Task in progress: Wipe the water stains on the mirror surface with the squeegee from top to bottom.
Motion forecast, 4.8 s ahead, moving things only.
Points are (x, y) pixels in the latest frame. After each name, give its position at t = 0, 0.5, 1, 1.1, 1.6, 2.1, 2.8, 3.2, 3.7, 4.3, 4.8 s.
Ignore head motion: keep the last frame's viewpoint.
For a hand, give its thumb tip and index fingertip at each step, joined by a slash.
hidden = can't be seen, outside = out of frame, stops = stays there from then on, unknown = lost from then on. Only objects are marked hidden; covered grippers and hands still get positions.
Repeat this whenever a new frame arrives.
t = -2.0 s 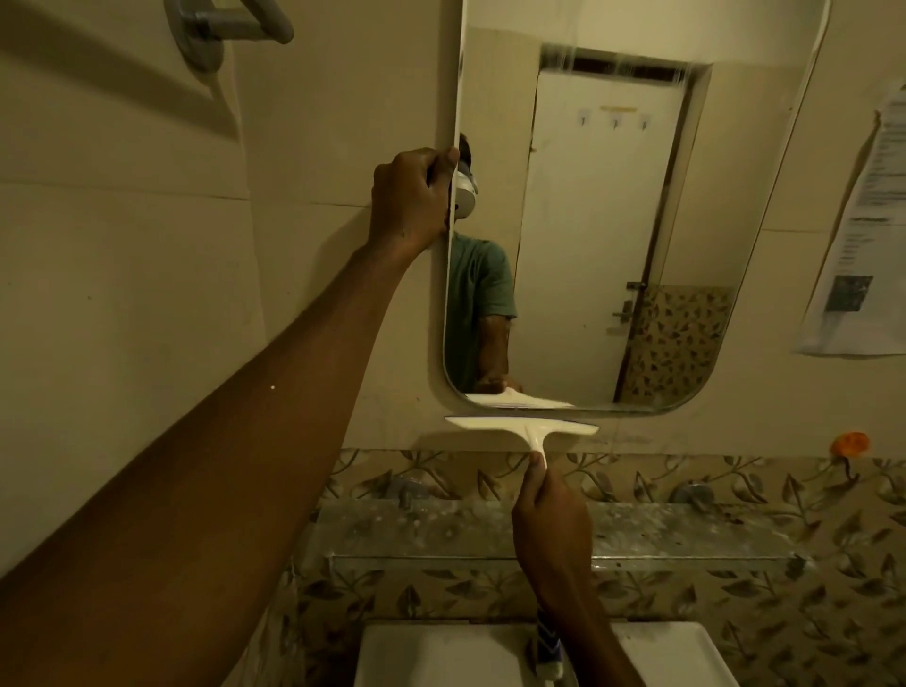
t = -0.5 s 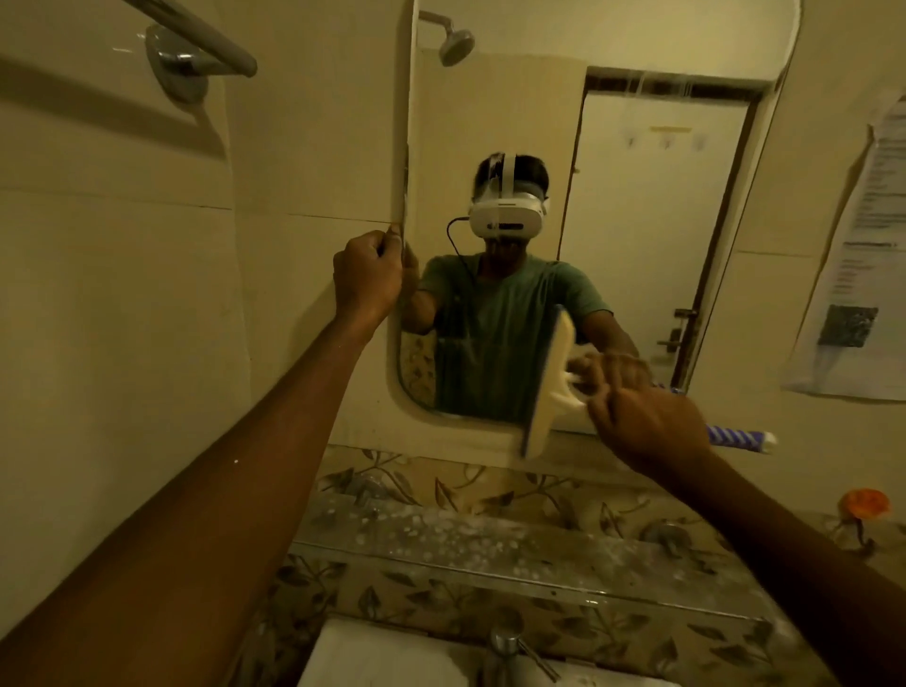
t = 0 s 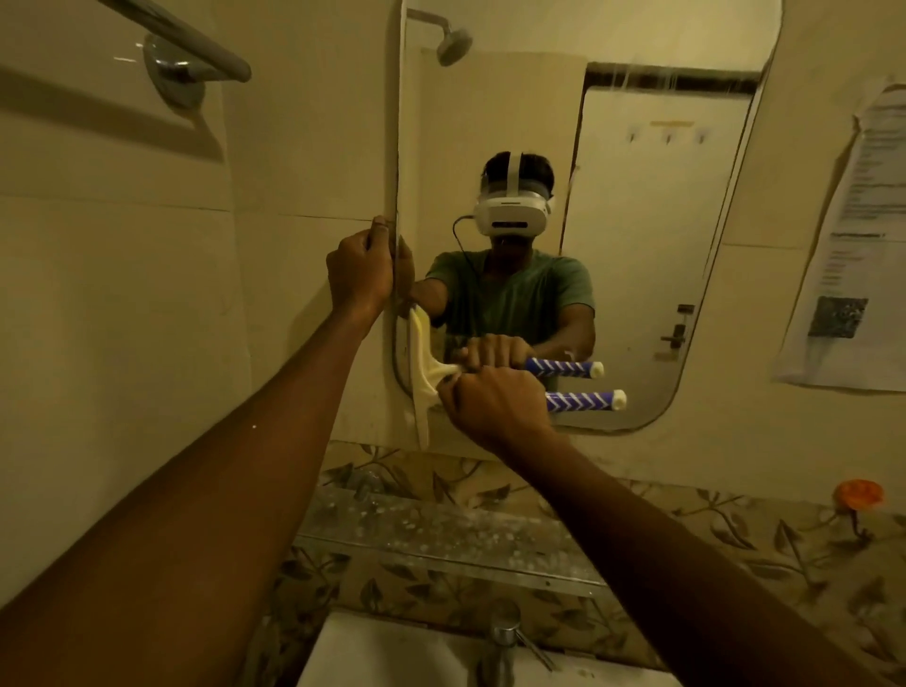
white squeegee with blue striped handle: (442, 382) (465, 401) (640, 398) (586, 373) (612, 343) (453, 306) (476, 230) (599, 217) (630, 214) (567, 126) (437, 44)
left hand: (376, 215)/(397, 251) (374, 221)/(394, 258) (374, 217)/(396, 257) (373, 219)/(398, 255) (368, 217)/(394, 256) (359, 216)/(395, 257) (372, 140)/(395, 193) (371, 94)/(395, 154) (381, 78)/(401, 140) (375, 8)/(399, 81) outside/(405, 26)
right hand: (447, 376)/(473, 407) (482, 380)/(500, 418) (666, 378)/(683, 418) (606, 357)/(624, 396) (627, 328)/(629, 348) (462, 290)/(474, 286) (488, 209)/(505, 237) (609, 202)/(609, 223) (634, 206)/(632, 196) (573, 122)/(597, 132) (446, 1)/(476, 48)

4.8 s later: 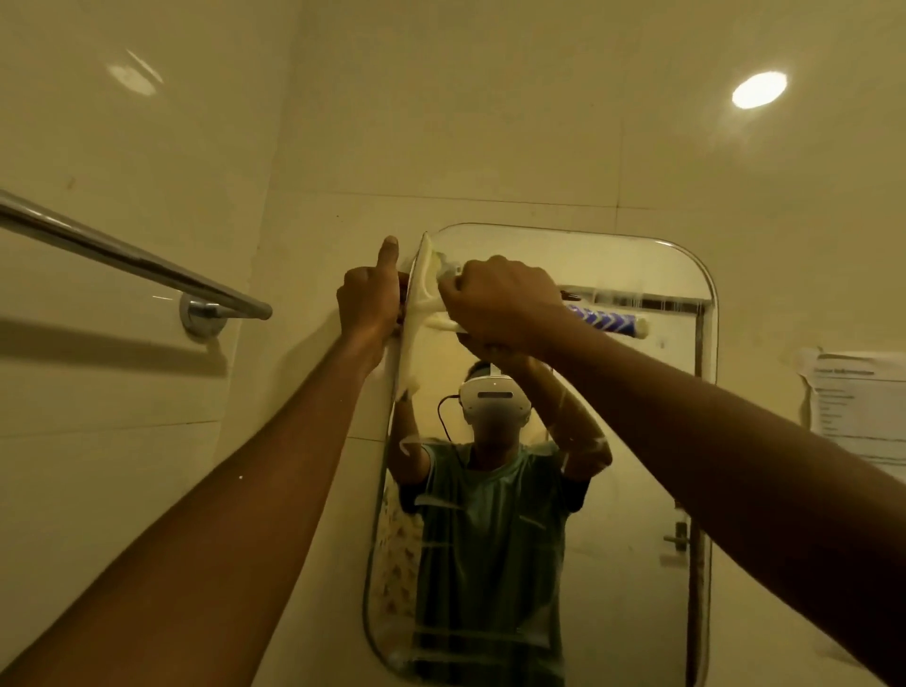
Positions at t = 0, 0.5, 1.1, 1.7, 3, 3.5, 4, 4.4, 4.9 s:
white squeegee with blue striped handle: (437, 306) (581, 302) (652, 299) (636, 254) (619, 281) (650, 278) (660, 363) (619, 435) (631, 293)
left hand: (391, 237)/(411, 286) (394, 236)/(408, 283) (398, 228)/(415, 273) (408, 240)/(412, 273) (399, 293)/(407, 333) (397, 294)/(407, 331) (402, 296)/(406, 329) (401, 299)/(407, 333) (403, 304)/(405, 340)
right hand: (446, 279)/(470, 310) (602, 281)/(623, 314) (678, 293)/(693, 322) (641, 268)/(647, 286) (617, 266)/(613, 310) (653, 246)/(650, 298) (666, 347)/(649, 400) (603, 445)/(603, 474) (636, 269)/(621, 320)

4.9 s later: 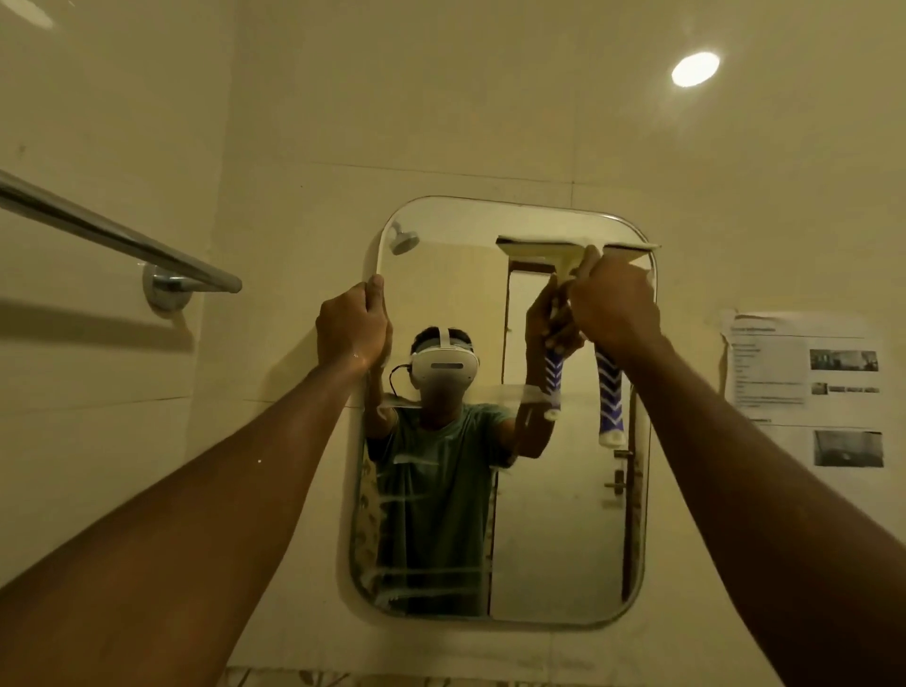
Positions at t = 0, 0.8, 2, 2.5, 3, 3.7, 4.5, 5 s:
white squeegee with blue striped handle: (586, 263) (601, 466) (477, 414) (449, 358) (442, 496) (467, 538) (392, 558) (529, 556)
left hand: (375, 275)/(377, 311) (374, 275)/(378, 308) (359, 275)/(371, 312) (356, 271)/(372, 308) (361, 285)/(371, 328) (351, 323)/(367, 360) (347, 381)/(365, 413) (350, 381)/(367, 402)
right hand: (591, 242)/(577, 289) (595, 471)/(583, 501) (459, 424)/(459, 449) (433, 365)/(439, 387) (436, 515)/(443, 508) (474, 556)/(484, 561) (392, 559)/(426, 566) (534, 574)/(566, 587)

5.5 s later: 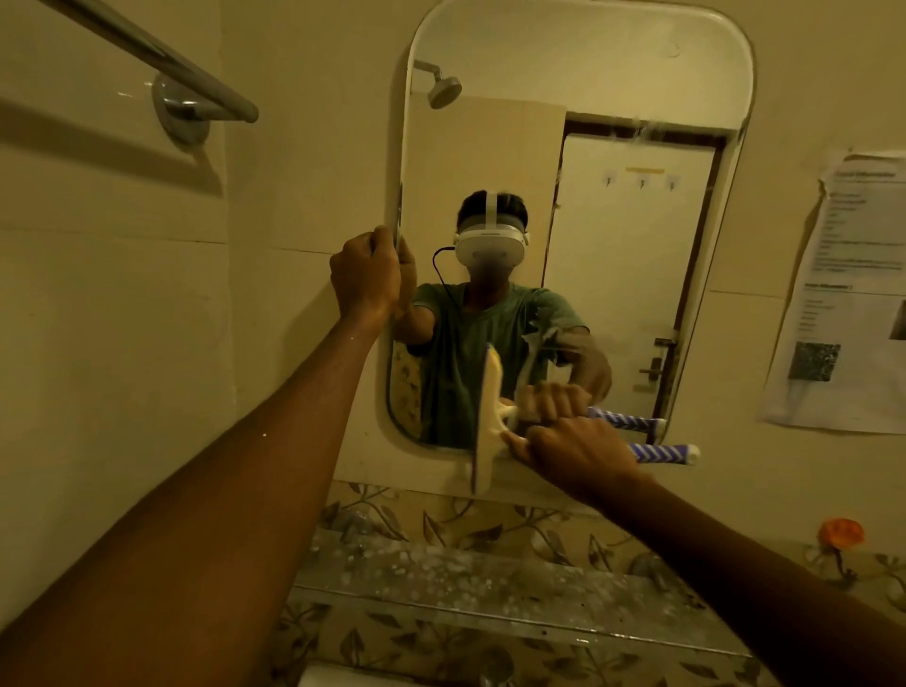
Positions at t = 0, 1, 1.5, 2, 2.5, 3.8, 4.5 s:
white squeegee with blue striped handle: (503, 436) (592, 357) (654, 295) (589, 335) (555, 417) (449, 406) (618, 504)
right hand: (511, 445)/(506, 421) (584, 371)/(584, 374) (651, 297)/(639, 321) (592, 333)/(574, 358) (542, 428)/(538, 444) (448, 422)/(466, 426) (617, 530)/(630, 526)

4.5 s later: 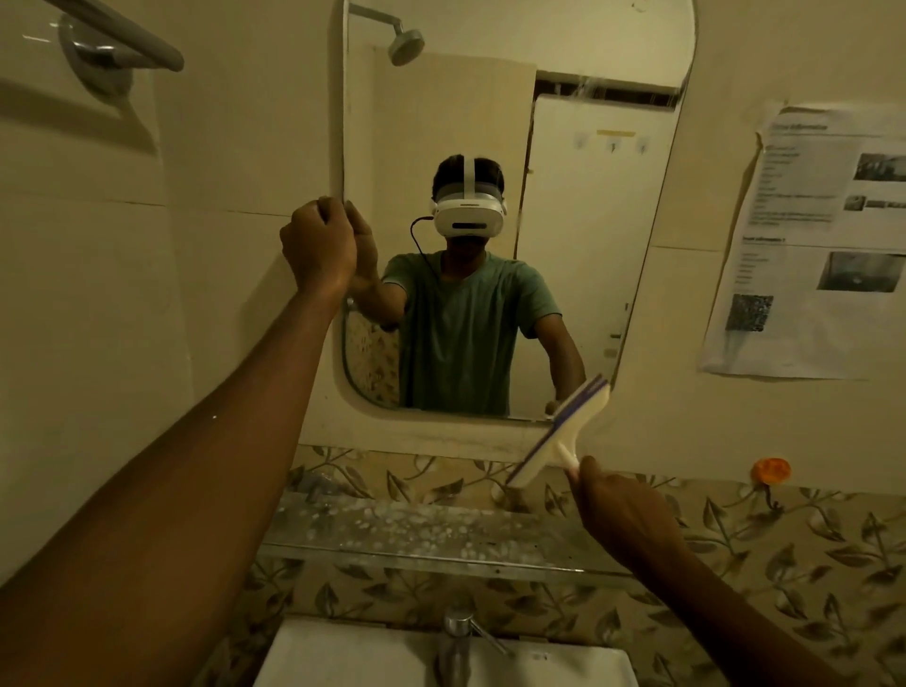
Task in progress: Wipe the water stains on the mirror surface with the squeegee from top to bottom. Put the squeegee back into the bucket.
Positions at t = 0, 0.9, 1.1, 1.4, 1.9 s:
white squeegee with blue striped handle: (568, 453) (577, 458) (629, 494) (854, 664) outside
left hand: (324, 199)/(346, 219) (356, 289)/(350, 289) (457, 383)/(456, 371) (667, 585)/(653, 555) outside
right hand: (566, 476)/(579, 472) (576, 471)/(581, 499) (629, 507)/(631, 533) (860, 682)/outside outside

